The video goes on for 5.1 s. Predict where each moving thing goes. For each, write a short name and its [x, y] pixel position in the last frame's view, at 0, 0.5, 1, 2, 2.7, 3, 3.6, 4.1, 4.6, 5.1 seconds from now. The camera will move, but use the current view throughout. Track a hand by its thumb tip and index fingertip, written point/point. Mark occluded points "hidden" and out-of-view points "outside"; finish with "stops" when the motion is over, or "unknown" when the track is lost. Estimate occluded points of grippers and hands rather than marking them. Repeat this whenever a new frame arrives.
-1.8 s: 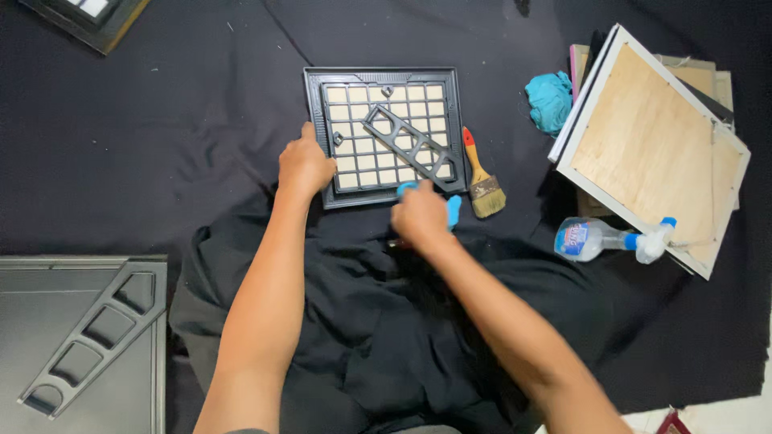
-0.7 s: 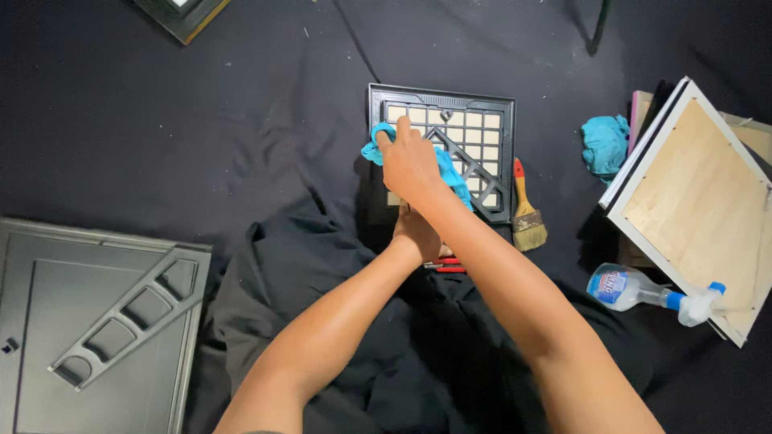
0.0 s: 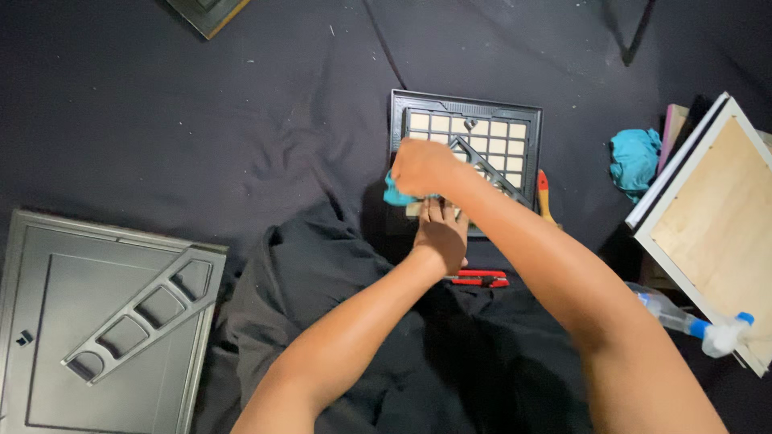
blue cleaning cloth: [398, 190] [425, 120] [549, 129] [527, 196] [522, 280] [536, 275] stops
paintbrush with red-tipped wooden handle: [546, 212] [546, 212] [546, 212] [546, 212] [546, 212] [537, 219] [581, 192] [576, 211] [562, 223] [556, 224]
left hand: [463, 265]/[461, 204] [459, 243]/[455, 190] [443, 239]/[444, 194] [444, 234]/[444, 187] [424, 219]/[428, 171] [438, 217]/[453, 172] [438, 236]/[462, 204] stops
right hand: [401, 177]/[408, 170] [417, 106]/[403, 103] [533, 109]/[526, 108] [527, 198]/[517, 185] [497, 273]/[495, 257] [515, 212]/[529, 205] [545, 191]/[552, 189] [532, 199]/[531, 204] [522, 206]/[524, 208] [521, 208]/[524, 210]

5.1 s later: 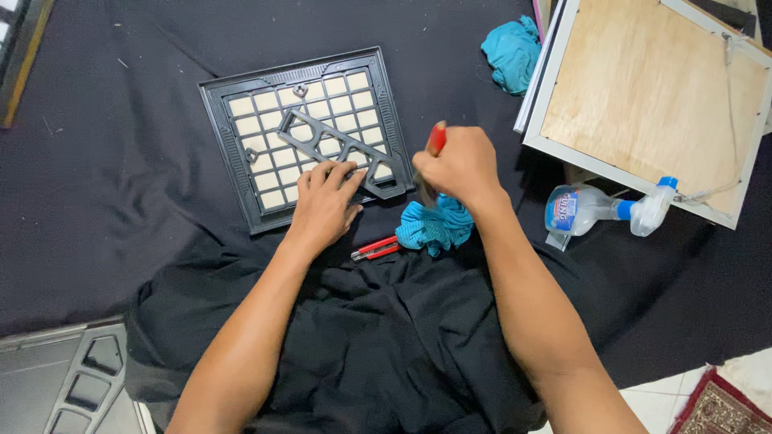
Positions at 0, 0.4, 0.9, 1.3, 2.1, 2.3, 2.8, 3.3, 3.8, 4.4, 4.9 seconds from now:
paintbrush with red-tipped wooden handle: [429, 163] [425, 168] [327, 202] [336, 191] [246, 127] [209, 101] [226, 114] [397, 133] [445, 137] [374, 146] [370, 187]
left hand: [358, 211]/[363, 171] [301, 163]/[280, 125] [248, 175]/[208, 151] [266, 178]/[241, 167] [281, 173]/[250, 158] [281, 174]/[250, 158] [279, 174]/[253, 158] [283, 168]/[253, 144] [279, 170]/[214, 132] [276, 168]/[214, 136] [284, 166]/[222, 135]
right hand: [418, 154]/[427, 153] [428, 158]/[435, 157] [357, 193]/[354, 186] [373, 176]/[375, 170] [286, 110]/[294, 108] [251, 83]/[259, 88] [271, 93]/[280, 103] [431, 111]/[422, 104] [445, 116]/[437, 113] [376, 136]/[367, 132] [397, 180]/[388, 168]

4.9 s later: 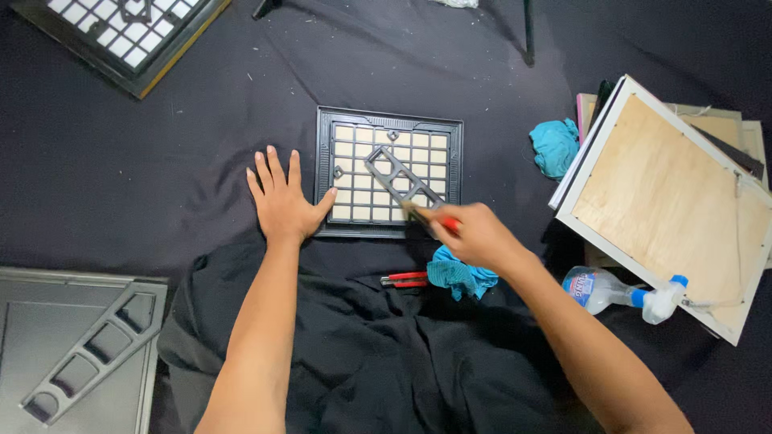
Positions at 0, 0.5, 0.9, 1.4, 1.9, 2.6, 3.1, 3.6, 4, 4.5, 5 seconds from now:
paintbrush with red-tipped wooden handle: [429, 216] [480, 198] [478, 204] [446, 195] [457, 196] [457, 194] [431, 192] [448, 174] [440, 179] [475, 163] [359, 131]
right hand: [435, 224]/[428, 213] [477, 193]/[473, 197] [478, 193]/[475, 202] [455, 191]/[448, 195] [462, 186]/[462, 190] [458, 179]/[458, 187] [442, 179]/[437, 181] [453, 172]/[449, 168] [445, 177]/[439, 172] [483, 158]/[473, 154] [364, 129]/[362, 127]

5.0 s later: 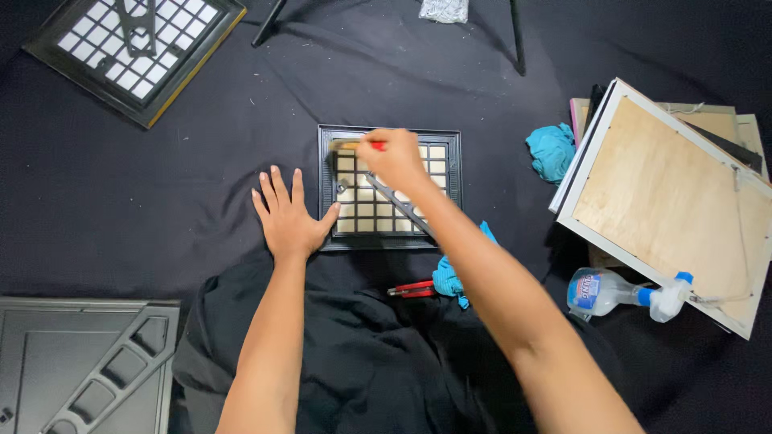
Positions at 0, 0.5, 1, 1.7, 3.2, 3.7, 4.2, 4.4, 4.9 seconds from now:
paintbrush with red-tipped wooden handle: [358, 146] [466, 142] [465, 218] [440, 193] [401, 155] [434, 182] [467, 152] [479, 157] [471, 197]
right hand: [363, 144]/[361, 142] [465, 130]/[463, 143] [474, 208]/[474, 208] [439, 182]/[433, 189] [397, 150]/[393, 159] [443, 166]/[437, 177] [473, 140]/[467, 152] [479, 150]/[473, 161] [469, 191]/[464, 197]

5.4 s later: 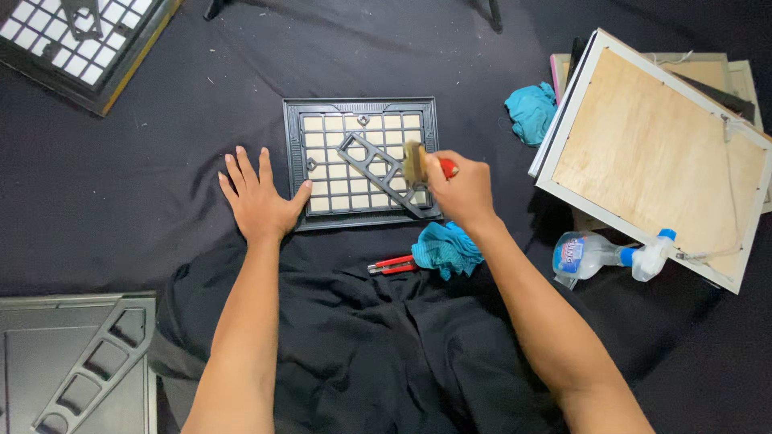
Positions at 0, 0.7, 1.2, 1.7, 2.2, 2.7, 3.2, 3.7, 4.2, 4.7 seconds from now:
paintbrush with red-tipped wooden handle: [431, 165] [479, 183] [491, 196] stops
left hand: [310, 184]/[262, 149] [301, 185]/[253, 149] [289, 184]/[260, 151] [297, 181]/[288, 160] [289, 177]/[282, 162] [294, 178]/[285, 161] [298, 178]/[289, 160] [300, 177]/[289, 161] [303, 179]/[291, 161] [295, 178]/[291, 160]
right hand: [427, 160]/[425, 163] [472, 158]/[481, 169] [440, 173]/[455, 162] [408, 183]/[405, 171] [410, 188]/[409, 185] [416, 192]/[412, 179] [416, 192]/[416, 183] [412, 182]/[421, 178] [417, 182]/[428, 178] [424, 181]/[432, 183]

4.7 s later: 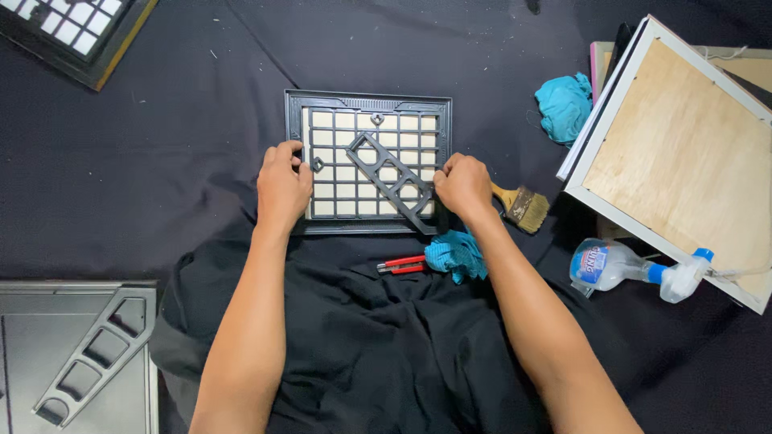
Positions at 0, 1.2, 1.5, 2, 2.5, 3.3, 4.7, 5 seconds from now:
paintbrush with red-tipped wooden handle: [510, 200] [510, 200] [510, 200] [510, 200] [510, 200] [504, 195] [286, 260] [391, 240]
black plastic grid backing with stand: [375, 164] [461, 153] [412, 143] [222, 148] [145, 177] [145, 185] stops
left hand: [303, 165]/[299, 145] [293, 161]/[283, 141] [292, 142]/[331, 137] [150, 172]/[146, 150] [78, 205]/[60, 196] [289, 172]/[265, 170] [295, 170]/[288, 172] [301, 164]/[293, 161]
right hand: [439, 173]/[447, 175] [524, 156]/[522, 149] [484, 142]/[479, 132] [419, 169]/[430, 154] [406, 201]/[428, 185] [501, 187]/[509, 168] [335, 239]/[328, 226] [435, 219]/[428, 210]

